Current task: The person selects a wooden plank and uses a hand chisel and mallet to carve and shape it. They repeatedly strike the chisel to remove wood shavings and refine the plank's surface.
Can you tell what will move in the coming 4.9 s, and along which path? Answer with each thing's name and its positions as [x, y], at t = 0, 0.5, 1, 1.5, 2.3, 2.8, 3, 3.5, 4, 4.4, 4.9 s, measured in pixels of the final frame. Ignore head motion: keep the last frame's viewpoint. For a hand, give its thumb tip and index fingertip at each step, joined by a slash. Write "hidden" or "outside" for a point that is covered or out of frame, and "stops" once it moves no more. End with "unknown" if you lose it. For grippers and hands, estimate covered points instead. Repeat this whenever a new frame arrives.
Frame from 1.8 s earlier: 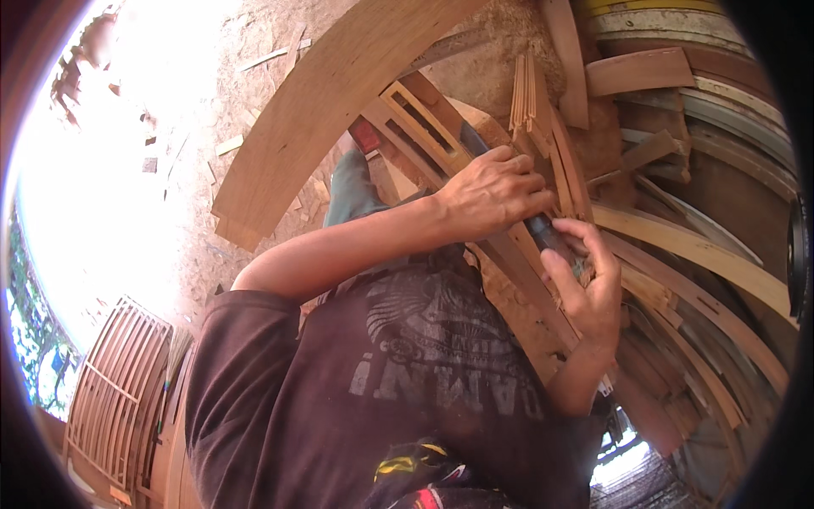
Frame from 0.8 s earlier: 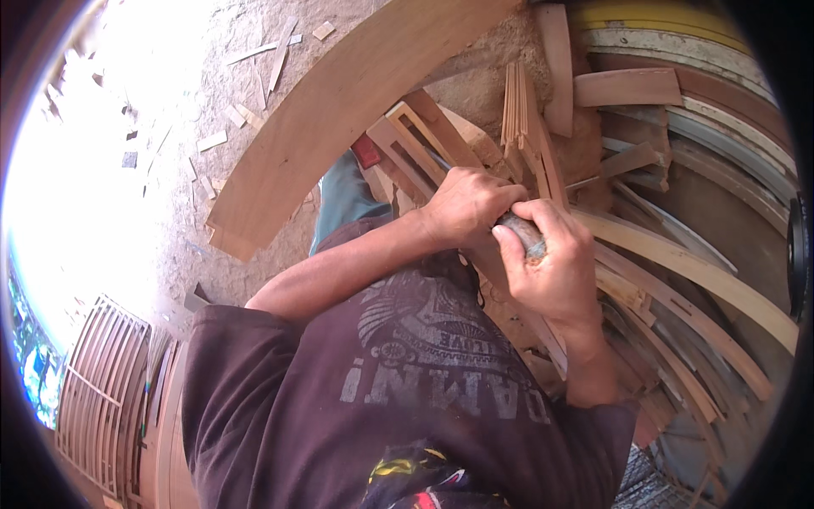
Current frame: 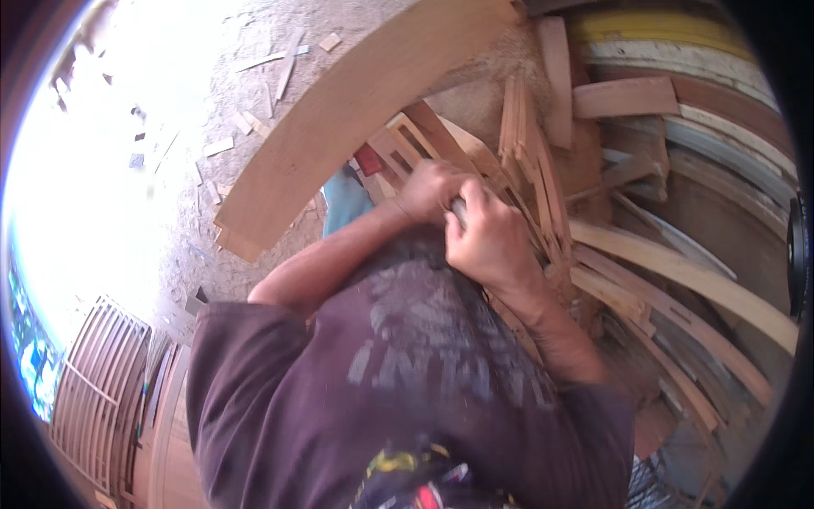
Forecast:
chisel with frayed wooden handle: [454, 206] [409, 175] [298, 100] [242, 120] [313, 181] [231, 148] [163, 158] [125, 170] [283, 90] [293, 80] [278, 86]
hatchet with dark steel head: hidden hidden hidden hidden [307, 111] [309, 116] [310, 117] [290, 128] [454, 237] [465, 256] [419, 196]
wide curved wooden plank: [331, 112] [331, 112] [331, 112] [319, 81] [374, 134] [320, 89] [260, 88] [204, 86] [348, 96] [348, 87] [334, 99]
left hand: [472, 215]/[479, 193] [447, 171]/[440, 160] [345, 83]/[325, 89] [268, 125]/[251, 118] [321, 183]/[315, 161] [252, 158]/[249, 127] [205, 161]/[191, 135] [166, 165]/[159, 146] [303, 109]/[304, 96] [309, 97]/[308, 94] [294, 103]/[286, 102]
right hand: [458, 215]/[471, 199] [445, 258]/[494, 180] [460, 255]/[493, 225] [463, 252]/[496, 223] [490, 263]/[526, 240] [328, 184]/[343, 176] [298, 124]/[301, 131] [265, 150]/[284, 174] [413, 233]/[421, 252] [425, 250]/[422, 268] [379, 211]/[393, 203]

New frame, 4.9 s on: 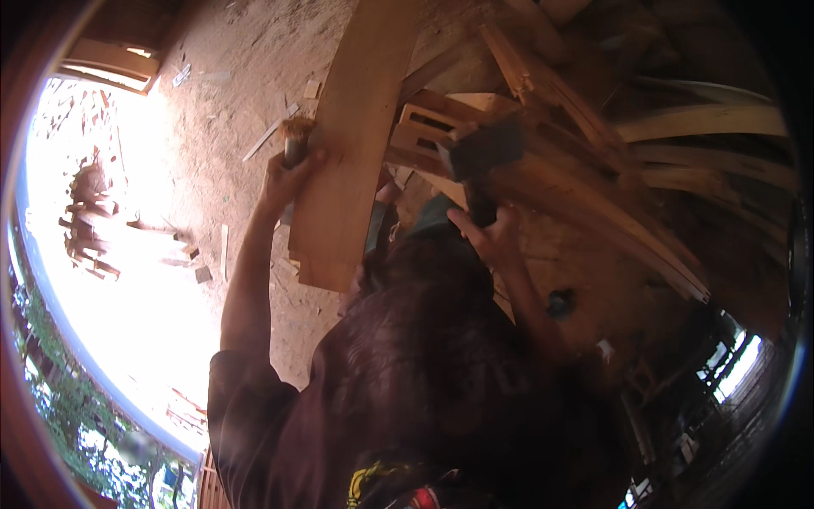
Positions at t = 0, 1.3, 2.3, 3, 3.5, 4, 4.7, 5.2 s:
chisel with frayed wooden handle: [295, 149] [271, 143] [285, 134] [301, 136] [251, 170] [272, 165] [272, 133] [292, 146]
hatchet with dark steel head: [481, 181] [382, 145] [424, 227] [604, 203] [608, 133] [559, 84] [561, 89] [604, 115]
wide curved wooden plank: [354, 134] [340, 96] [348, 112] [349, 107] [327, 113] [339, 99] [314, 100] [331, 112]
try square with red handle: [389, 165] [389, 165] hidden [527, 261] [569, 154] [528, 91] [522, 87] [529, 90]
left hand: [319, 155]/[312, 158] [296, 140]/[291, 152] [309, 128]/[310, 129] [319, 139]/[309, 131] [264, 153]/[252, 156] [294, 161]/[278, 142] [301, 117]/[272, 127] [318, 121]/[290, 130]
right hand: [452, 213]/[461, 200] [371, 176]/[382, 147] [426, 268]/[428, 238] [571, 244]/[570, 231] [578, 153]/[577, 148] [534, 93]/[531, 92] [540, 99]/[543, 103] [584, 108]/[584, 115]

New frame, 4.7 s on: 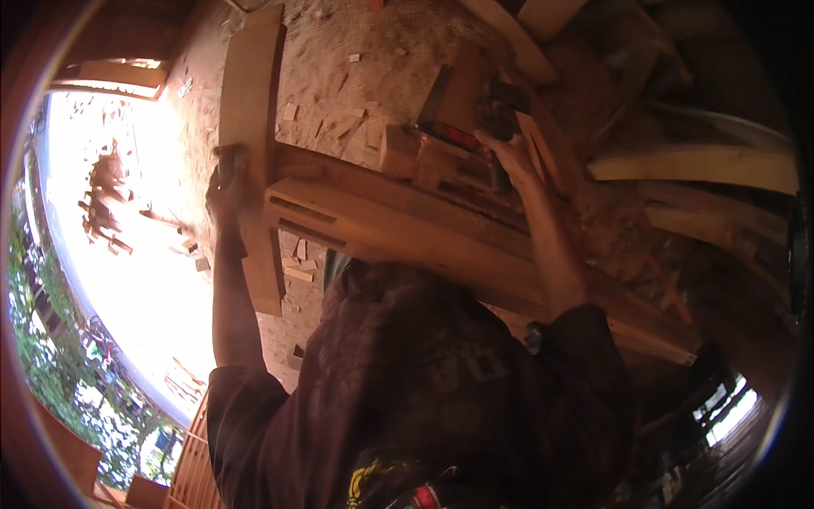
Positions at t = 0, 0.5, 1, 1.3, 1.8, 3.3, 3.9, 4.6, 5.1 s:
chisel with frayed wooden handle: [226, 176] [238, 188] [244, 222] [244, 230] [173, 261] [298, 199] [318, 206] [256, 187] [265, 190]
hatchet with dark steel head: [496, 127] [540, 159] [533, 182] [527, 198] [597, 217] [465, 270] [334, 206] [394, 187] [344, 216]
wide curved wooden plank: [249, 153] [256, 169] [265, 192] [262, 195] [214, 270] stops
left hand: [245, 163]/[230, 167] [253, 171]/[241, 172] [260, 219]/[253, 219] [257, 230]/[251, 227] [173, 237]/[185, 231] [331, 186]/[322, 175] [340, 193]/[323, 174] [287, 167]/[277, 177] [295, 174]/[287, 174]
right hand: [481, 137]/[490, 139] [516, 152]/[524, 157] [505, 176]/[516, 186] [497, 194]/[510, 202] [561, 180]/[568, 192] [335, 255]/[362, 244] [353, 234]/[361, 214] [369, 215]/[378, 191] [308, 236]/[320, 208]

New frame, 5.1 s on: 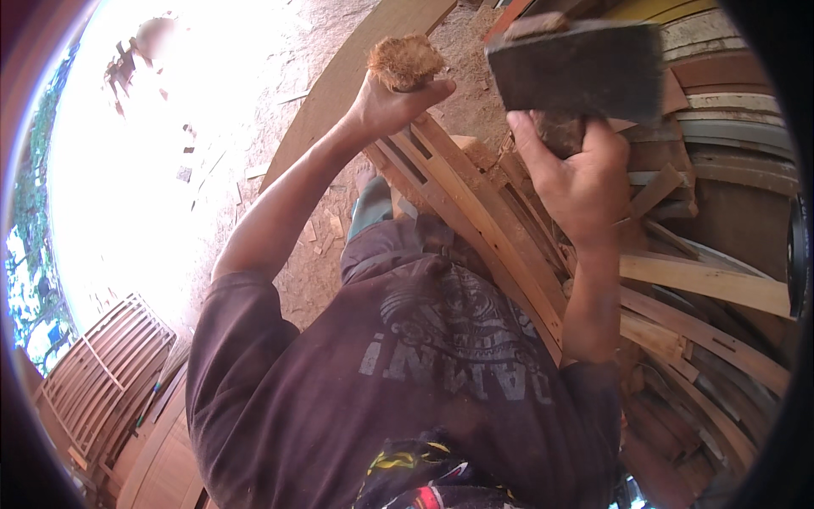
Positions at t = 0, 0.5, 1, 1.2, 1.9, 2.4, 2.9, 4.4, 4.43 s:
chisel with frayed wooden handle: [404, 84] [391, 104] [406, 92] [409, 90] [377, 111] [415, 103] [397, 137] [383, 82] [382, 82]
hatchet with dark steel head: [562, 117] [521, 75] [590, 80] [624, 81] [440, 125] [541, 109] [470, 113] [518, 114] [518, 109]
left hand: [452, 88]/[432, 86] [443, 102]/[436, 83] [450, 87]/[437, 83] [453, 90]/[442, 84] [428, 130]/[437, 110] [457, 105]/[456, 90] [442, 133]/[448, 117] [425, 81]/[404, 84] [423, 86]/[402, 87]
right hand: [516, 113]/[529, 104] [471, 93]/[489, 67] [516, 73]/[535, 62] [533, 58]/[549, 55] [435, 151]/[450, 134] [506, 119]/[525, 105] [447, 152]/[469, 137] [489, 128]/[502, 113] [490, 125]/[502, 110]

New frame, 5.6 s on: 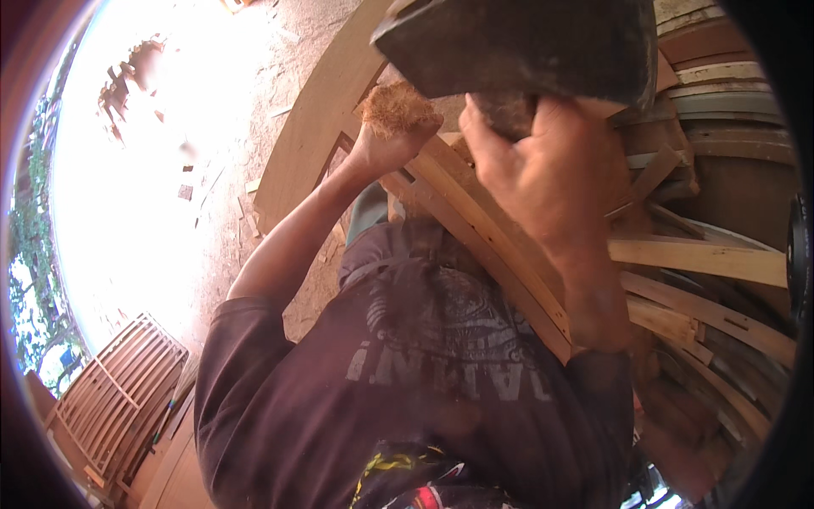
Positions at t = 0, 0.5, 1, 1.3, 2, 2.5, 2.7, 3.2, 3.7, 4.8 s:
chisel with frayed wooden handle: [398, 125] [392, 117] [385, 110] [381, 105] [353, 75] [382, 106] [389, 110] [358, 108] [371, 96] [364, 131]
hatchet with dark steel head: [511, 92] [440, 145] [440, 122] [508, 83] [531, 139] [522, 149] [532, 138] [487, 125] [524, 137] [452, 114]
left hand: [434, 120]/[429, 111] [431, 152]/[435, 131] [430, 126]/[429, 107] [426, 98]/[408, 101] [408, 67]/[385, 84] [434, 100]/[401, 111] [439, 104]/[413, 110] [400, 104]/[390, 104] [419, 90]/[393, 96] [419, 123]/[421, 100]
right hand: [461, 112]/[488, 105] [442, 164]/[452, 158] [453, 145]/[459, 128] [453, 118]/[474, 90] [502, 154]/[509, 138] [491, 166]/[499, 155] [496, 152]/[505, 136] [457, 149]/[470, 131] [492, 153]/[502, 138] [440, 147]/[451, 131]

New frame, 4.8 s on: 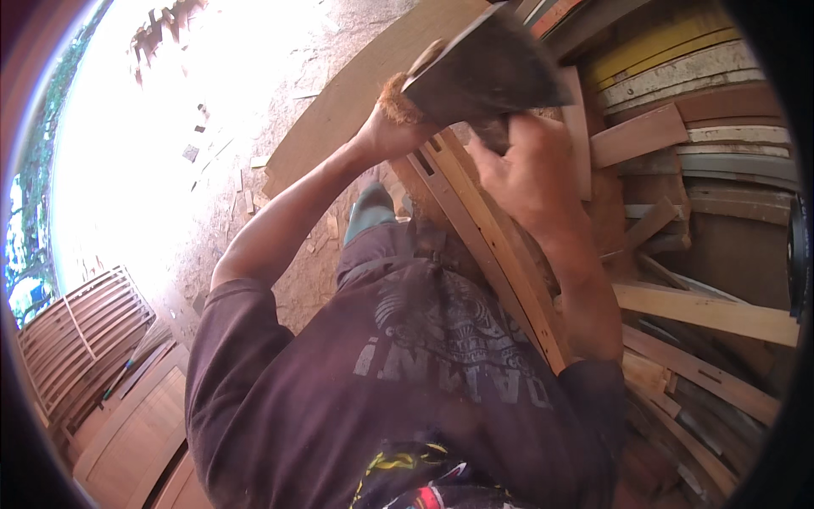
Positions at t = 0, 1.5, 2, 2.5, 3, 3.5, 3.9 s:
chisel with frayed wooden handle: [399, 112] [387, 126] [397, 114] [425, 117] [422, 116] [419, 116] hidden
hatchet with dark steel head: [491, 108] [463, 126] [483, 121] [563, 139] [502, 134] [547, 141] [455, 160]
left hand: [452, 116]/[459, 96] [443, 124]/[449, 105] [442, 118]/[437, 109] [468, 119]/[454, 112] [451, 142]/[460, 114] [461, 120]/[446, 119] [452, 175]/[460, 150]
right hand: [474, 135]/[486, 124] [460, 148]/[477, 140] [475, 160]/[489, 146] [507, 135]/[528, 127] [463, 164]/[479, 162] [507, 148]/[525, 137] [464, 187]/[476, 184]

